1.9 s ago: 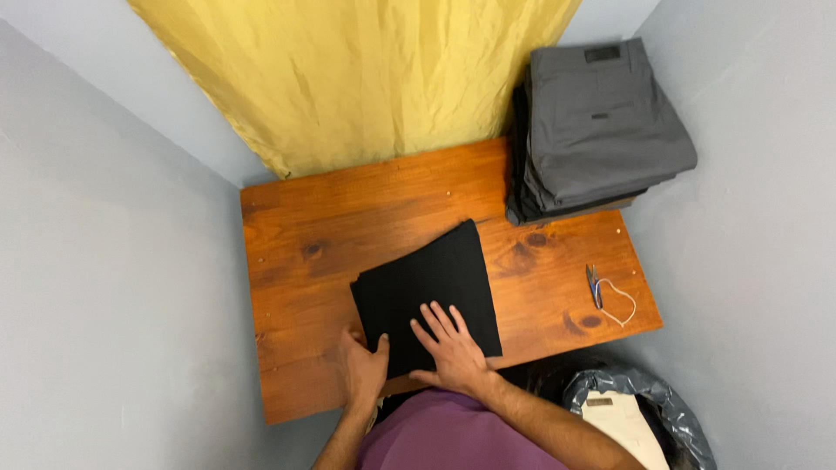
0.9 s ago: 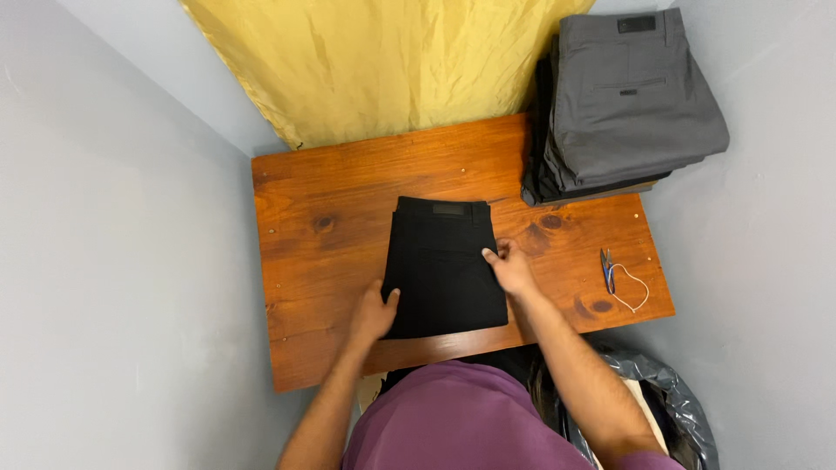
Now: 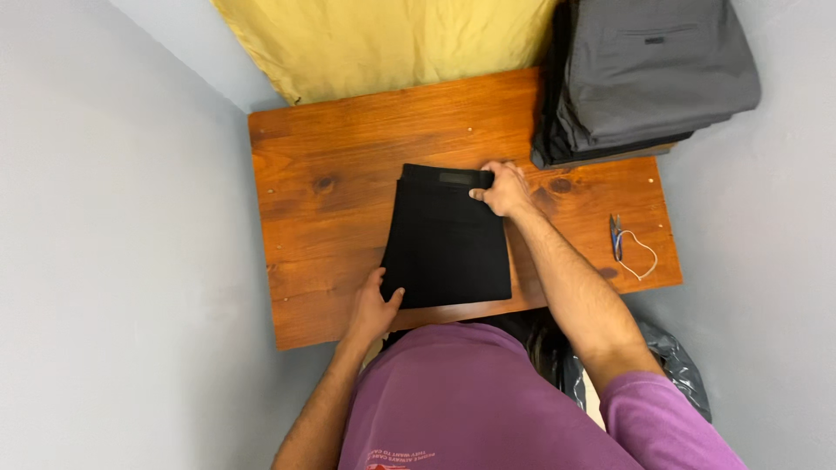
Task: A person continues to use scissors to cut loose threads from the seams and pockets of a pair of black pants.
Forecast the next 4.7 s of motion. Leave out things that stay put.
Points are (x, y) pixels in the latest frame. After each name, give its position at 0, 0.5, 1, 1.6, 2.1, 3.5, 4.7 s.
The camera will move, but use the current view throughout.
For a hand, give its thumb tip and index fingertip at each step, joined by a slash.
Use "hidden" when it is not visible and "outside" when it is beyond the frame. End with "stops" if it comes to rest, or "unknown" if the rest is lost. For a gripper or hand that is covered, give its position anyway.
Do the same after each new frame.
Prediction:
black pants: (449, 238) (446, 242) (446, 287) (456, 266) (455, 250) (456, 246) (474, 243)
left hand: (404, 294)/(385, 273) (376, 317)/(388, 297) (366, 296)/(381, 278) (411, 303)/(410, 289) (398, 275)/(421, 277) (451, 288)/(422, 252) (435, 245)/(436, 238)
right hand: (467, 199)/(477, 172) (463, 206)/(470, 191) (508, 378)/(498, 368) (498, 356)/(486, 343) (468, 205)/(471, 198) (465, 288)/(461, 253) (521, 250)/(539, 245)

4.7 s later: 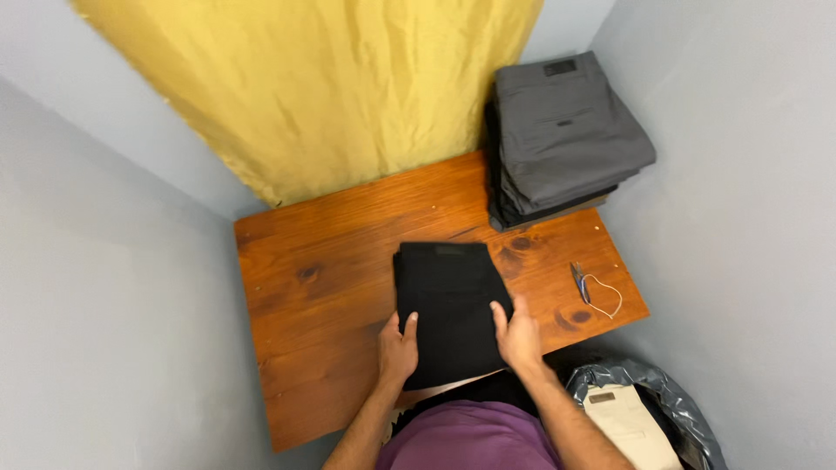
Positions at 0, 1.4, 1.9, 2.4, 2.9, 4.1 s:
black pants: (452, 311) (613, 88) (625, 94) (627, 214) stops
left hand: (416, 319)/(416, 312) (568, 107)/(569, 77) (535, 120)/(536, 89) (519, 359)/(539, 363) (554, 426)/(554, 444) outside
right hand: (496, 310)/(512, 303) (538, 170)/(573, 130) (570, 168)/(595, 144) (514, 382)/(502, 345) (574, 413)/(547, 415) (644, 451)/(670, 444)

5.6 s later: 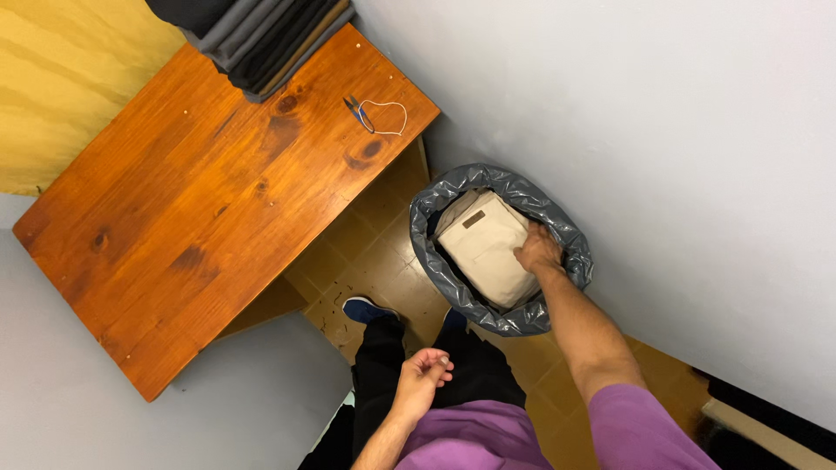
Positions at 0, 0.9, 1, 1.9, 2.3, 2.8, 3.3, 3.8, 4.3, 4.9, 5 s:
beige pants: (489, 248) (492, 246) (490, 248) (538, 258) (461, 401) outside outside (312, 430) (221, 392) (141, 259) (128, 250)
left hand: (448, 361)/(454, 359) (456, 359)/(460, 358) (452, 362)/(458, 361) (445, 389)/(452, 382) outside/(439, 431) outside outside/(257, 466) outside/(245, 448) outside/(112, 468) outside outside
right hand: (509, 253)/(530, 226) (511, 254)/(538, 225) (513, 258)/(535, 231) (558, 312)/(564, 287) outside outside (419, 410)/(434, 364) (264, 411)/(260, 404) (249, 376)/(231, 339) (189, 81)/(194, 69) (160, 70)/(165, 61)

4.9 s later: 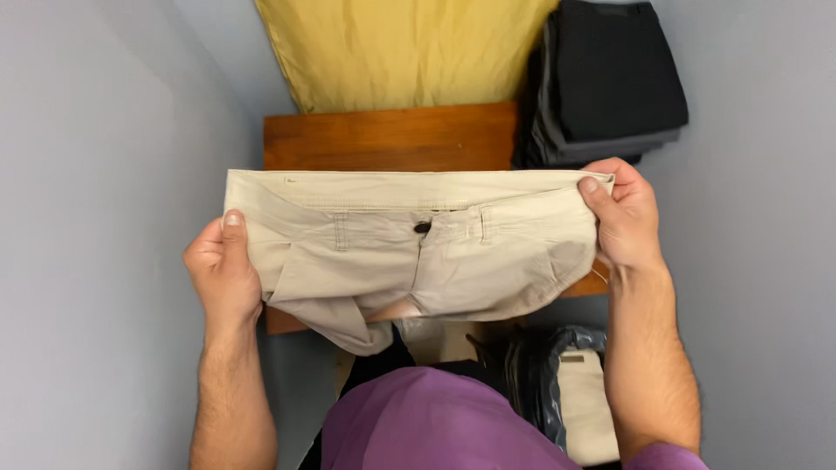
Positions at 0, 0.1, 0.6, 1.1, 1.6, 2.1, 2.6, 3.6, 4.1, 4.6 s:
beige pants: (418, 248) (410, 231) (444, 223) (450, 220) (417, 219) (418, 223) (403, 221) (399, 214) stops
thread snips with string loop: hidden hidden hidden hidden (584, 236) (551, 246) (451, 217) (438, 210) stops
left hand: (235, 222)/(256, 239) (233, 211)/(252, 225) (445, 223)/(447, 166) (426, 204)/(421, 206) (403, 193)/(403, 185) (401, 201)/(395, 188) (418, 220)/(411, 207) stops
right hand: (583, 183)/(585, 176) (572, 164)/(573, 158) (513, 197)/(516, 188) (548, 162)/(547, 158) (561, 251)/(576, 238) (554, 244)/(550, 238) (444, 241)/(444, 221) (433, 223)/(433, 220) stops

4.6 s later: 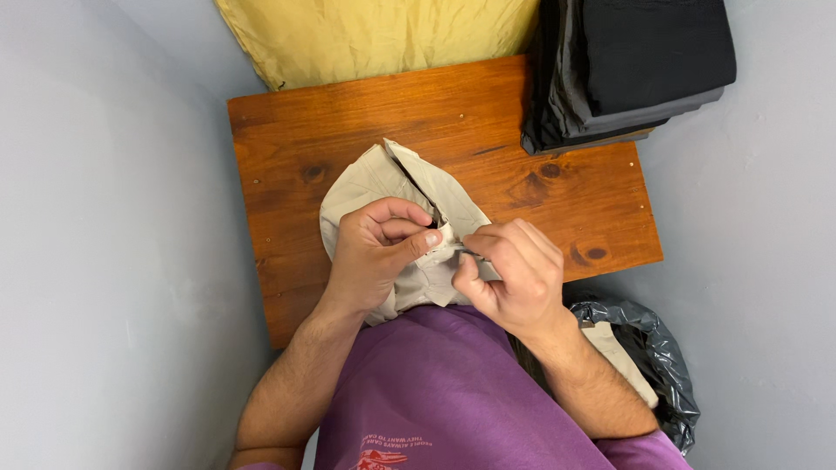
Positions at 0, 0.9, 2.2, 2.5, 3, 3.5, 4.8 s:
beige pants: (408, 230) (410, 228) (416, 236) (414, 255) (412, 251) (402, 239) (385, 225)
thread snips with string loop: (472, 255) (466, 252) (477, 241) (472, 233) (482, 218) (474, 251) (461, 260)
left hand: (437, 243)/(428, 226) (436, 243)/(427, 228) (423, 239)/(433, 235) (417, 248)/(419, 237) (428, 250)/(430, 240) (423, 241)/(429, 235) (440, 264)/(442, 257)
right hand: (461, 256)/(461, 251) (458, 255)/(460, 255) (443, 264)/(421, 223) (440, 254)/(443, 243) (440, 232)/(440, 218) (436, 254)/(435, 246) (459, 274)/(454, 255)

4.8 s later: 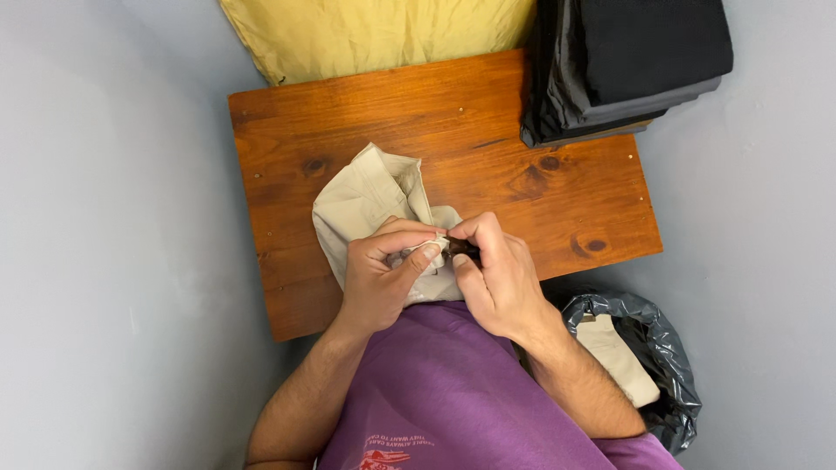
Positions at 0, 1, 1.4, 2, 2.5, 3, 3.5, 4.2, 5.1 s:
beige pants: (387, 213) (384, 211) (385, 211) (386, 210) (385, 211) (387, 211) (385, 221) (394, 243) (505, 346)
thread snips with string loop: (462, 248) (462, 249) (462, 251) (463, 249) (460, 249) (497, 246) (463, 253) (440, 202) (576, 334)
left hand: (442, 252)/(444, 245) (443, 256)/(446, 247) (445, 256)/(447, 248) (444, 255)/(447, 248) (444, 255)/(448, 249) (442, 265)/(446, 259) (419, 280)/(430, 283) (371, 280)/(371, 265) (504, 362)/(474, 389)
right hand: (461, 262)/(455, 243) (458, 262)/(461, 245) (456, 264)/(459, 247) (458, 264)/(463, 249) (457, 263)/(461, 249) (460, 265)/(461, 235) (427, 274)/(433, 263) (424, 222)/(416, 218) (541, 364)/(544, 362)

